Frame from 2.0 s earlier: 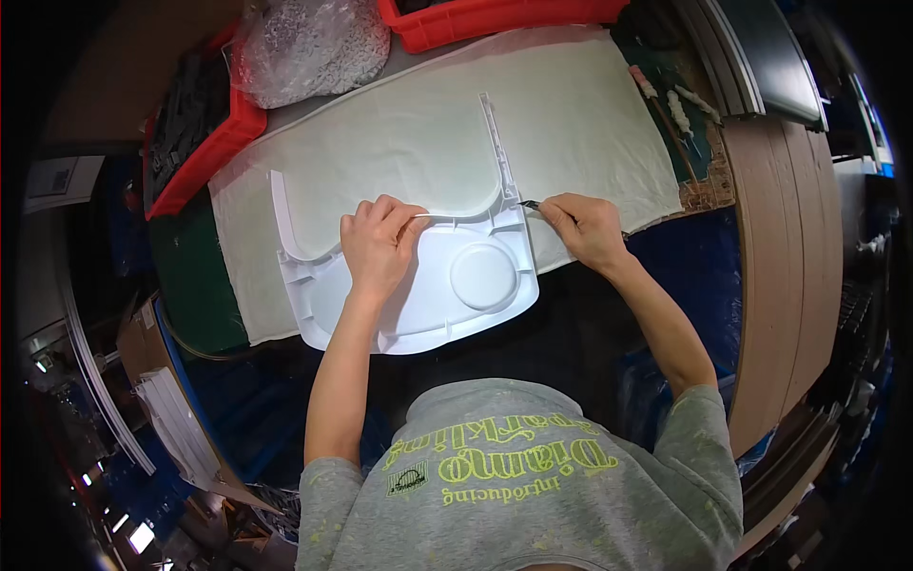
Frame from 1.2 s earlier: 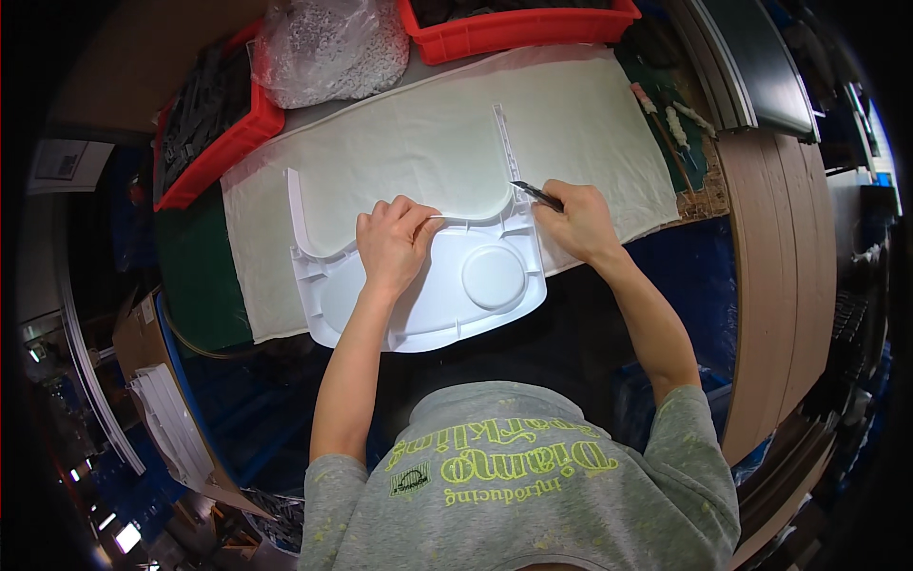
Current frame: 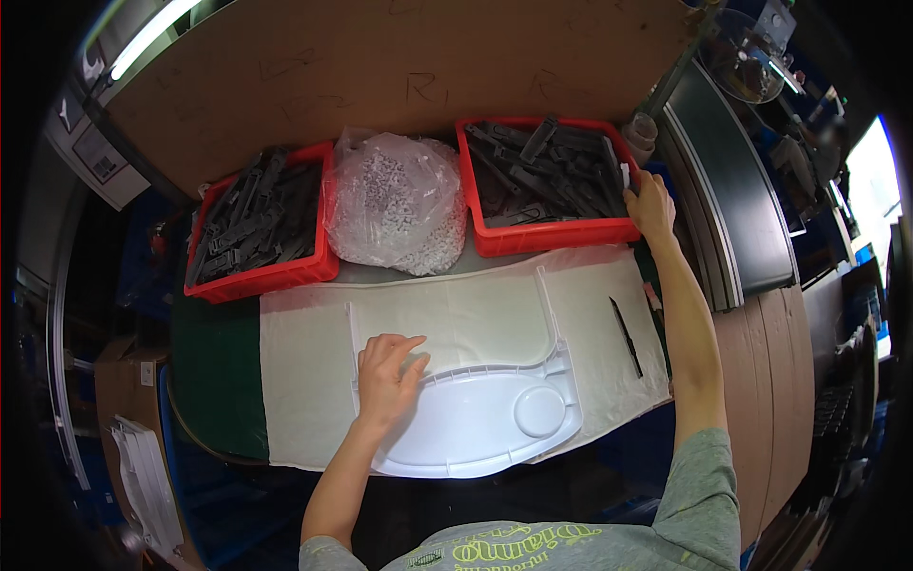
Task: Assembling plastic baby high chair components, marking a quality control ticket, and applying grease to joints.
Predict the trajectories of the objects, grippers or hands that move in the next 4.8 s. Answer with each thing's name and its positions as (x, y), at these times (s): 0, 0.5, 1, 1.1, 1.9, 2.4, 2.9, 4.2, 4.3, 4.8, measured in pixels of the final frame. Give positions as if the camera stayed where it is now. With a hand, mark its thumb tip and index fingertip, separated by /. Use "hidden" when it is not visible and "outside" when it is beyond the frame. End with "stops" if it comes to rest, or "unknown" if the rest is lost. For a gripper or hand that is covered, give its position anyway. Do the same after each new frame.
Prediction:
gray plastic latch bar: hidden hidden (613, 331) (618, 310) (554, 287) (562, 285) (561, 286) (556, 283) (565, 283) (646, 297)
gray plastic latch bar: hidden hidden (255, 213) (258, 281) (475, 555) (328, 353) (351, 316) (355, 314) (350, 313) (291, 339)
left hand: (425, 358)/(423, 339) (284, 213)/(277, 205) (268, 207)/(254, 197) (247, 277)/(242, 267) (452, 555)/(478, 537) (340, 349)/(354, 360) (359, 326)/(351, 319) (365, 329)/(348, 315) (361, 325)/(347, 309) (321, 331)/(324, 339)
right hand: (626, 189)/(636, 174) (664, 177)/(674, 172) (611, 340)/(613, 331) (606, 317)/(609, 311) (545, 306)/(564, 295) (549, 301)/(565, 285) (549, 300)/(563, 286) (549, 297)/(561, 286) (555, 295)/(566, 281) (612, 298)/(608, 296)

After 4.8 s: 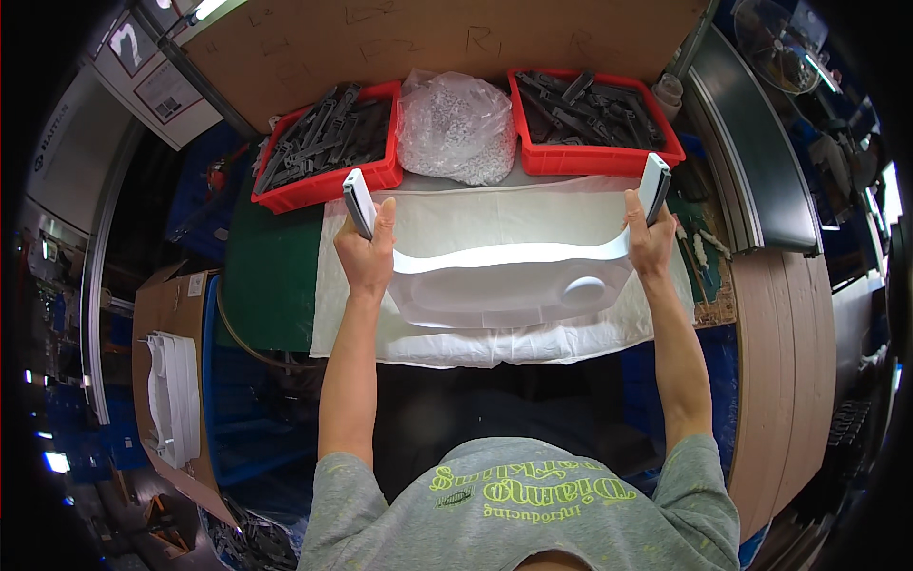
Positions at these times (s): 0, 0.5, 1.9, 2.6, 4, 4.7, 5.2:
white plastic high chair tray: (508, 283) (502, 293) (148, 396) (154, 390) stops
gray plastic latch bar: (659, 198) (648, 251) hidden hidden hidden hidden hidden
gray plastic latch bar: (357, 213) (367, 275) (136, 467) hidden hidden hidden hidden
green table mat: (268, 278) (268, 278) (268, 278) (268, 278) (247, 261) (256, 258) (248, 267)
light blue ticket pad: hidden hidden hidden hidden hidden (279, 298) (246, 354)
left hand: (385, 203)/(384, 219) (334, 223)/(359, 192) (147, 454)/(149, 450) (182, 390)/(173, 388) (220, 322)/(224, 302) (280, 307)/(261, 299) (240, 363)/(239, 366)
right hand: (629, 195)/(627, 201) (689, 187)/(652, 169) (547, 295)/(542, 285) (444, 305)/(432, 298) (291, 324)/(258, 298) (271, 293)/(260, 288) (266, 304)/(257, 302)

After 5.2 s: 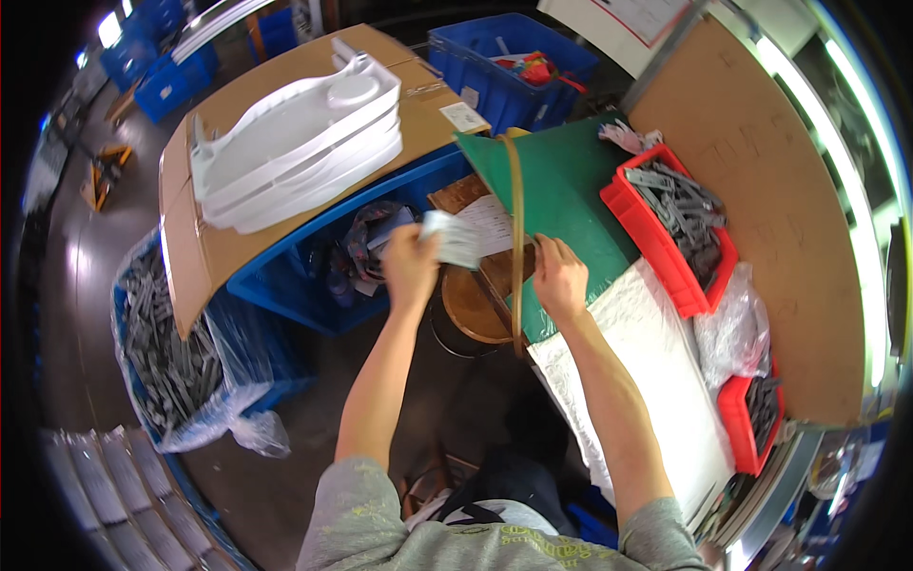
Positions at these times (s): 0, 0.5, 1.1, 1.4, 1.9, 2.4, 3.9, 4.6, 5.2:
green table mat: (559, 200) (560, 236) stops
light blue ticket pad: (452, 238) (595, 367) (649, 450) (654, 449) (662, 451) stops
black and silver pen: hidden hidden hidden hidden (748, 515) (679, 505) (665, 489) (668, 488) (674, 502)
left hand: (434, 235)/(423, 233) (568, 363)/(561, 330) (627, 443)/(648, 423) (622, 459)/(634, 450) (626, 467)/(644, 454) (636, 458)/(648, 446) (630, 474)/(643, 469) stops
right hand: (540, 248)/(538, 236) (617, 365)/(586, 350) (713, 486)/(713, 484) (722, 476)/(722, 478) (732, 514)/(728, 514) (670, 491)/(677, 487) (658, 462)/(661, 470) (658, 463)/(663, 471) (665, 478)/(671, 477)

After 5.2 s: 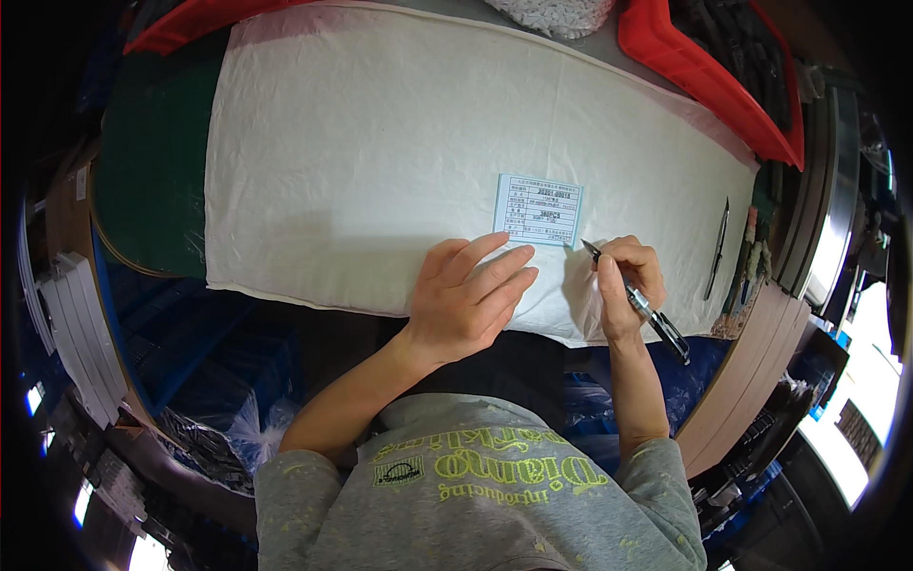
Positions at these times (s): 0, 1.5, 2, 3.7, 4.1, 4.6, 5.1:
black and silver pen: (636, 300) (629, 293) (591, 299) (583, 298) (584, 298) (592, 302) (586, 297)
right hand: (597, 256)/(610, 250) (586, 247)/(601, 258) (543, 251)/(562, 261) stops

